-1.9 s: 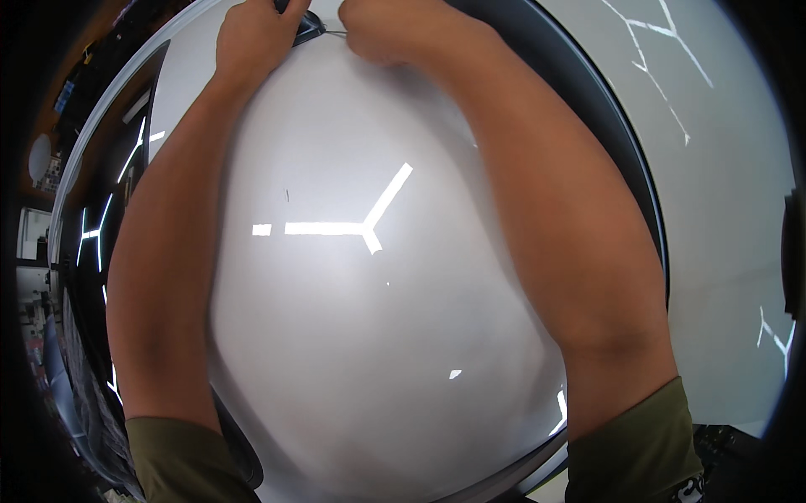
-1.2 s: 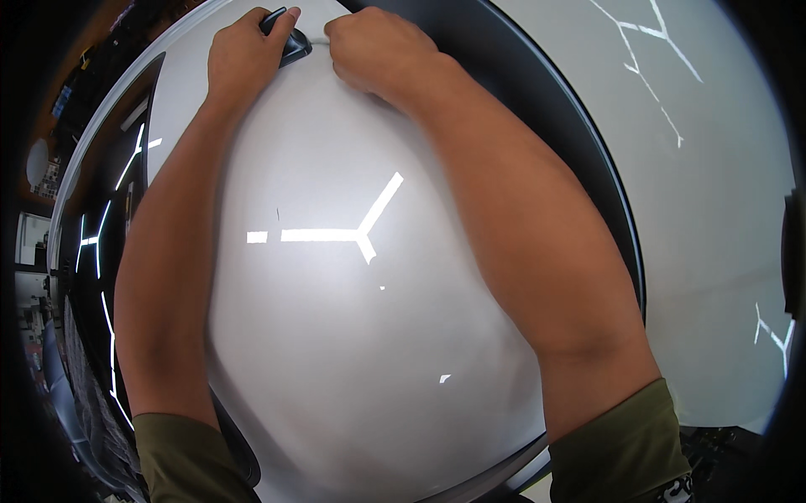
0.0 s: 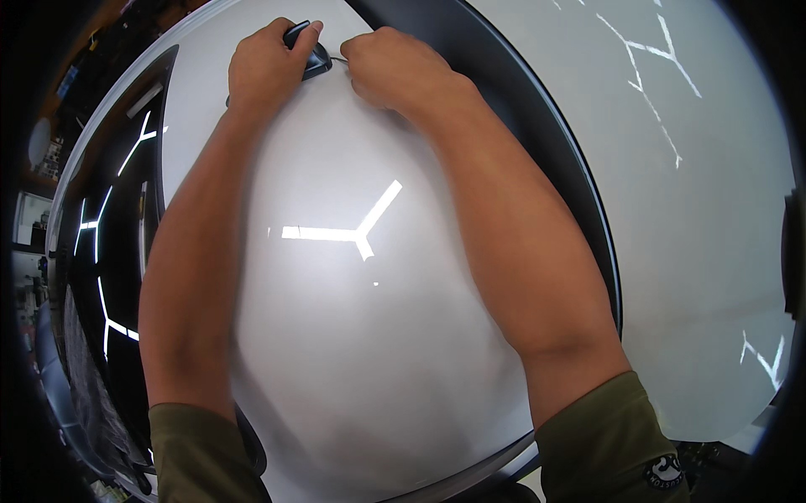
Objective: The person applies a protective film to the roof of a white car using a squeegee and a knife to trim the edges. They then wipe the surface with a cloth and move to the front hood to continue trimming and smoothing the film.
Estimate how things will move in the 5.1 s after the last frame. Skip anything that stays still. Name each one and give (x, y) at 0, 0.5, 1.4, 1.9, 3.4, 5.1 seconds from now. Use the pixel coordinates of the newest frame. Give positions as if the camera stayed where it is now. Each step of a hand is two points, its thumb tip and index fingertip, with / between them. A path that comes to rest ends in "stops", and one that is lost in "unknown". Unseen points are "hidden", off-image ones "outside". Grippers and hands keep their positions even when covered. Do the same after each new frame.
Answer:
silver snap-off knife: (340, 59) (323, 50) (349, 23) outside hidden (174, 313)
gray microfiber towel: (93, 390) (93, 390) (93, 390) (93, 390) (187, 320) hidden
left hand: (317, 26)/(292, 39) (318, 28)/(293, 40) (314, 36)/(296, 35) (325, 61)/(328, 50) unknown
right hand: (372, 74)/(363, 74) (354, 63)/(349, 60) (362, 41)/(366, 35) outside unknown

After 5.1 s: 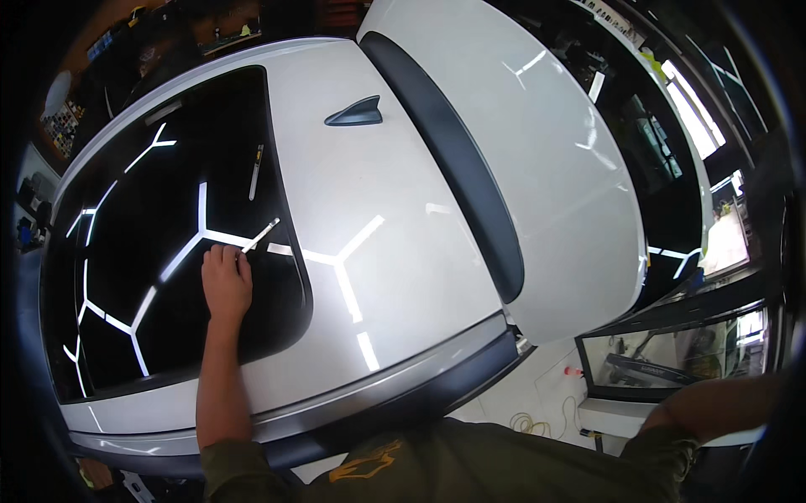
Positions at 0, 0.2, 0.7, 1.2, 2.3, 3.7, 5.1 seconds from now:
snap-off knife with yellow label: (256, 172) (256, 172) (256, 172) (256, 172) (256, 172) (256, 172) (218, 223)
gray microfiber towel: hidden hidden (519, 335) hidden (436, 280) (451, 269) hidden
left hand: (242, 257)/(238, 257) (242, 256)/(237, 255) (244, 257)/(240, 257) (242, 255)/(239, 254) (369, 121)/(369, 118) (425, 153)/(424, 153) (255, 252)/(246, 239)

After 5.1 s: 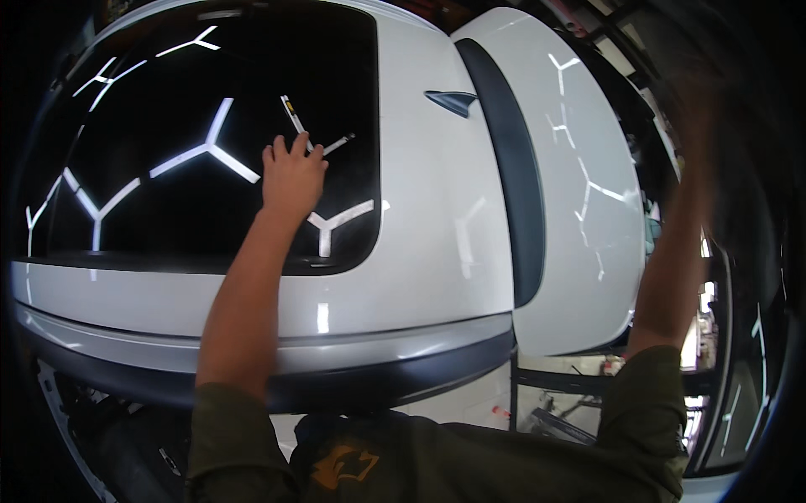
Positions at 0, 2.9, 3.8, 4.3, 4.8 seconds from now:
silver snap-off knife: (336, 145) (169, 128) (211, 131) (222, 121) (97, 273)
snap-off knife with yellow label: (295, 119) (200, 127) (209, 126) (184, 201) (171, 301)
gray microfiber towel: hidden (693, 233) (541, 361) (506, 261) (491, 245)
left hand: (321, 164)/(317, 148) (189, 152)/(187, 145) (197, 163)/(189, 152) (214, 155)/(210, 148) (107, 288)/(107, 287)
right hand: (650, 109)/(655, 96) (725, 247)/(726, 246) (585, 330)/(575, 312) (586, 275)/(591, 254) (547, 229)/(545, 213)

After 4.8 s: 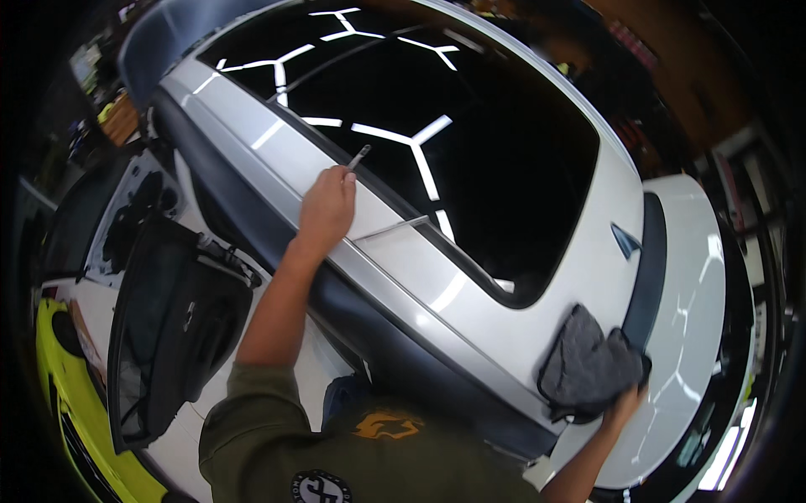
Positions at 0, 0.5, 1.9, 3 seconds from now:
silver snap-off knife: (356, 160) (423, 259) (349, 112) hidden
snap-off knife with yellow label: (390, 229) (421, 258) (342, 113) hidden
gray microfiber towel: (589, 367) (587, 343) (591, 341) (536, 379)
left hand: (351, 175)/(346, 174) (401, 259)/(403, 252) (360, 128)/(359, 116) (322, 228)/(331, 219)
right hand: (634, 377)/(638, 366) (596, 309)/(613, 293) (590, 315)/(608, 298) (554, 456)/(546, 446)

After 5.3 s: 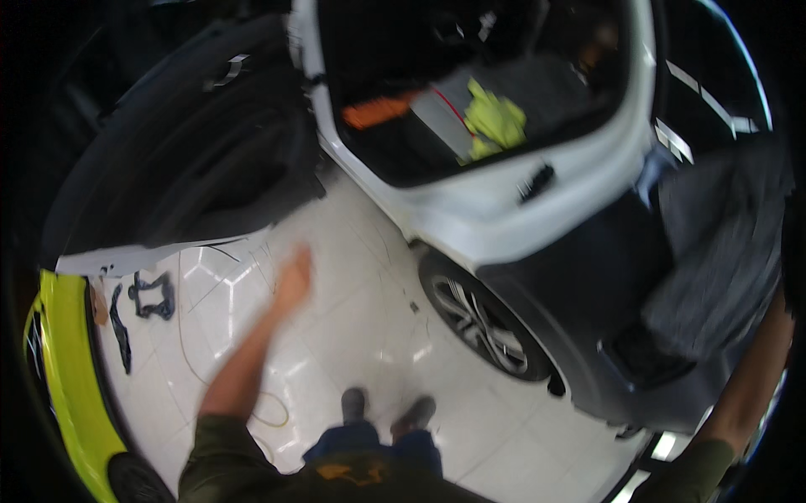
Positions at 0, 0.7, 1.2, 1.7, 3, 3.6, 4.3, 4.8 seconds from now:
silver snap-off knife: hidden (245, 419) (240, 392) (265, 494) (64, 353) (72, 232) (100, 152) (115, 115)
gray microfiber towel: hidden (332, 330) (462, 67) (451, 138) (70, 340) (81, 216) (112, 124) (121, 106)
left hand: (310, 274)/(309, 259) (252, 430)/(252, 431) (244, 406)/(248, 400) outside (68, 346)/(68, 345) (65, 214)/(68, 212) (100, 152)/(102, 153) (117, 117)/(118, 115)

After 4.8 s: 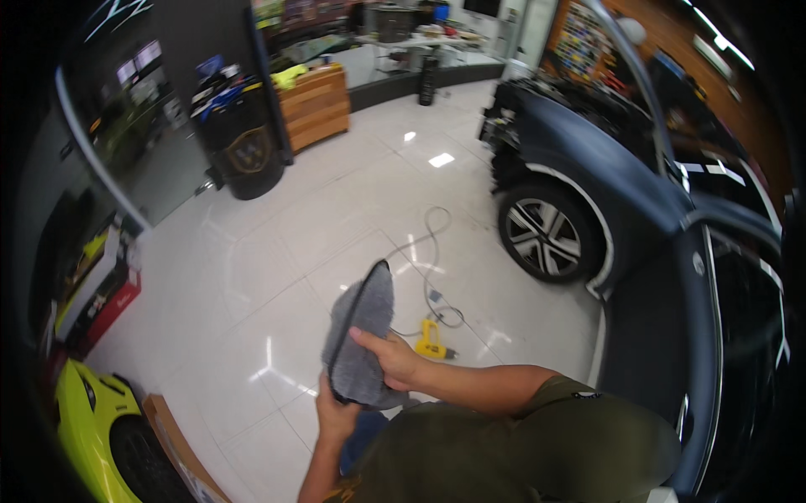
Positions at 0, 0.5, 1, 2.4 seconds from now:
silver snap-off knife: (303, 355) (242, 175) (232, 103) (312, 58)
gray microfiber towel: (363, 340) (238, 178) (282, 94) (301, 56)
left hand: (365, 393)/(339, 364) (239, 174)/(243, 167) (236, 103)/(241, 106) (311, 59)/(316, 59)
right hand: (353, 331)/(340, 333) (258, 200)/(263, 179) (280, 91)/(284, 92) (348, 96)/(355, 100)

